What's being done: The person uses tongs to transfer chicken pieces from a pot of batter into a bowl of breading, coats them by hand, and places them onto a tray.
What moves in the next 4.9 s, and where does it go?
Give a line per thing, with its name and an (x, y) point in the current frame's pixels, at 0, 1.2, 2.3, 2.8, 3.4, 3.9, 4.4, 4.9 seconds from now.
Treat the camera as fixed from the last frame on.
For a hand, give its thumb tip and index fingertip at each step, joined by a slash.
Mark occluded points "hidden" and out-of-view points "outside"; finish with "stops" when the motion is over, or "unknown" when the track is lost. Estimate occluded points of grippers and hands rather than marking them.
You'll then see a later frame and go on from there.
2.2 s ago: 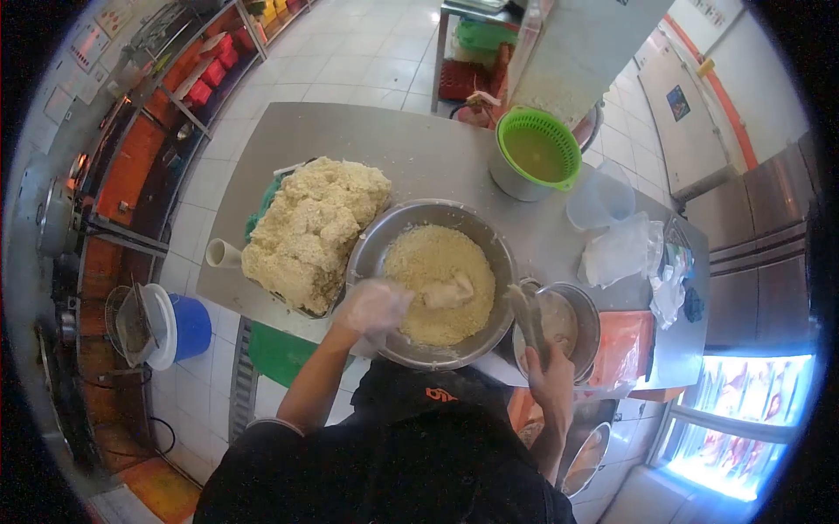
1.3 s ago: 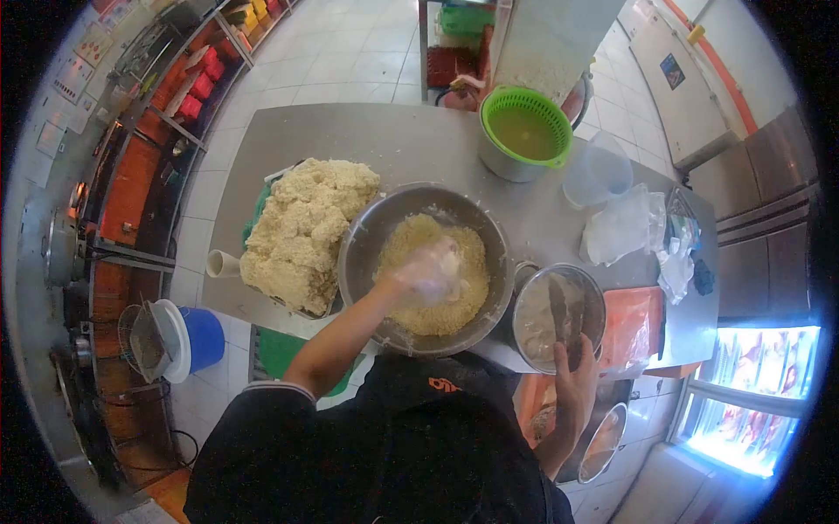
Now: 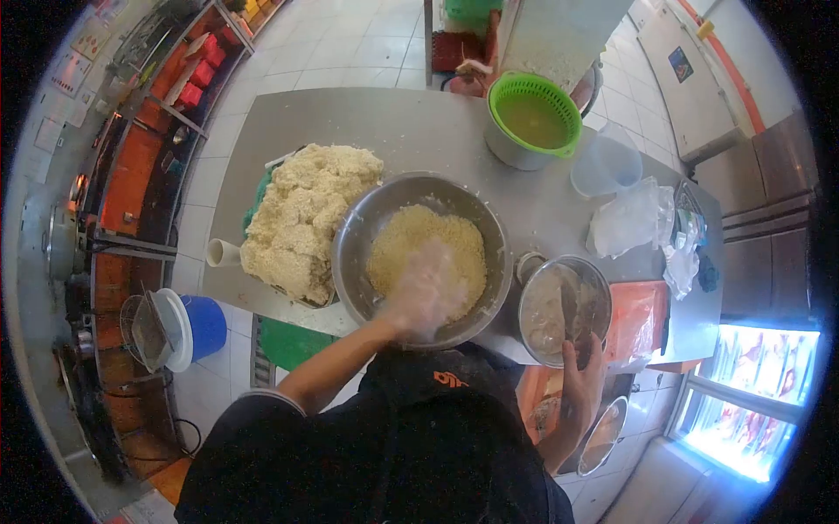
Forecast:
metal tongs: (577, 322) (564, 317) (567, 321) (560, 321) (559, 323) (565, 326) stops
left hand: (456, 287)/(441, 250) (464, 302)/(441, 263) (449, 282)/(424, 239) (455, 321)/(439, 293) (480, 275)/(446, 230) (440, 290)/(418, 224) (446, 321)/(437, 301) (473, 276)/(460, 237)
right hand: (566, 343)/(589, 332) (555, 340)/(583, 326) (555, 346)/(584, 333) stops

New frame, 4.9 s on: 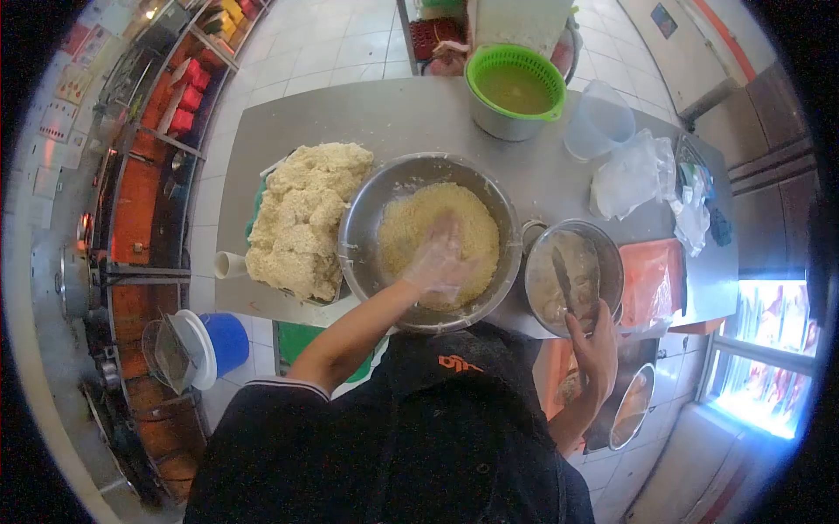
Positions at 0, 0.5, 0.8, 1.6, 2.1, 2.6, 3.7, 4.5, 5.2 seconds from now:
battered chicken piece: hidden hidden (442, 238) (463, 247) hidden hidden (437, 209) (452, 224) hidden
left hand: (475, 253)/(457, 215) (468, 255)/(451, 250) (455, 255)/(443, 247) (472, 297)/(458, 293) (490, 255)/(456, 208) (474, 281)/(460, 248) (465, 238)/(436, 206) (466, 243)/(447, 213) (463, 261)/(440, 222)

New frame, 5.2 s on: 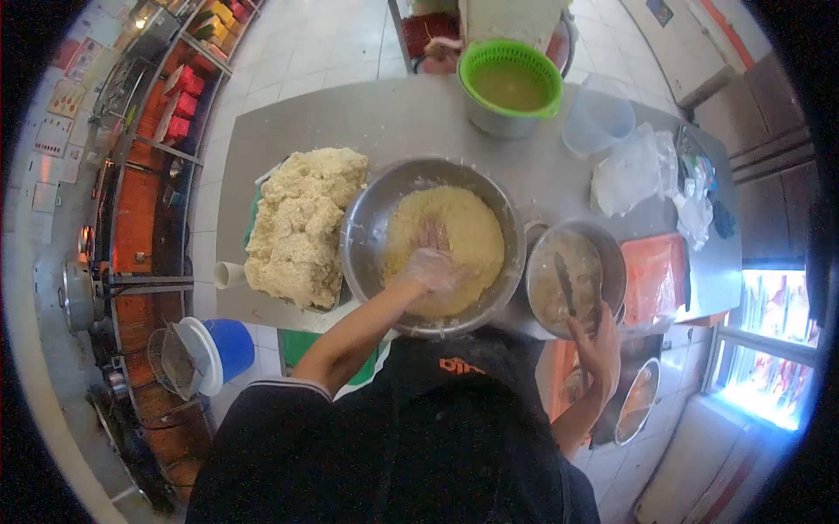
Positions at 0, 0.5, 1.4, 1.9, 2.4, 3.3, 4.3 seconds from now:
metal tongs: (581, 296) (574, 296) (581, 298) (579, 291) (574, 278) (591, 284) (625, 323)
battered chicken piece: hidden hidden (440, 217) (399, 222) (286, 200) (307, 178) hidden
left hand: (462, 263)/(438, 225) (453, 255)/(444, 232) (447, 226)/(443, 223) (394, 224)/(397, 219) (277, 191)/(277, 184) (329, 177)/(310, 165) (449, 265)/(442, 243)
right hand: (570, 322)/(600, 300) (569, 321)/(596, 298) (570, 325)/(602, 302) (572, 324)/(601, 299) (571, 310)/(594, 285) (584, 314)/(610, 293) (601, 315)/(605, 312)

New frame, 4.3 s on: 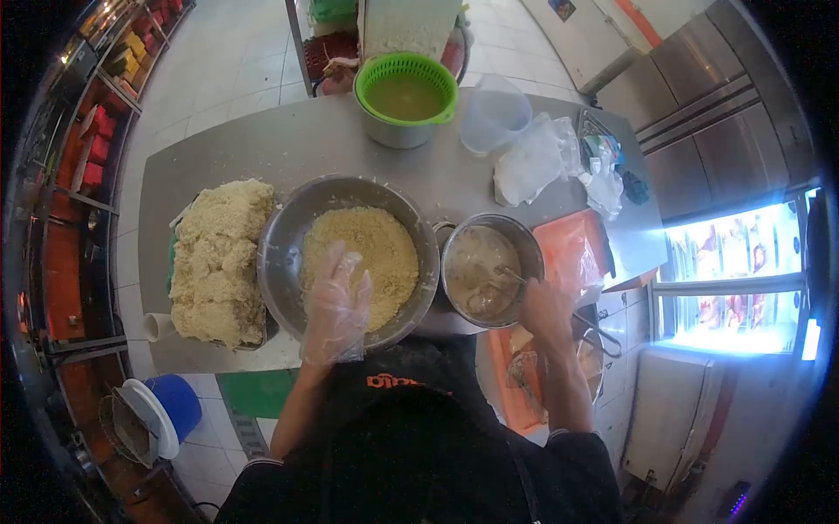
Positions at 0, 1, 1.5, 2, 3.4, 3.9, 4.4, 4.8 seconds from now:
metal tongs: (551, 300) (522, 324) (524, 281) (537, 297) (520, 310) (543, 298) (540, 289) (448, 289)
battered chicken piece: hidden hidden hidden hidden hidden hidden (507, 254) (388, 272)
left hand: (363, 279)/(353, 259) (358, 278)/(353, 261) (360, 285)/(353, 267) (352, 290)/(346, 272) (370, 289)/(365, 268) (364, 290)/(359, 268) (395, 322)/(390, 319) (388, 327)/(376, 329)
right hand: (524, 298)/(529, 295) (506, 313)/(519, 308) (505, 281)/(514, 276) (522, 291)/(530, 287) (500, 302)/(504, 300) (531, 291)/(537, 297) (550, 308)/(543, 309) (473, 303)/(480, 296)

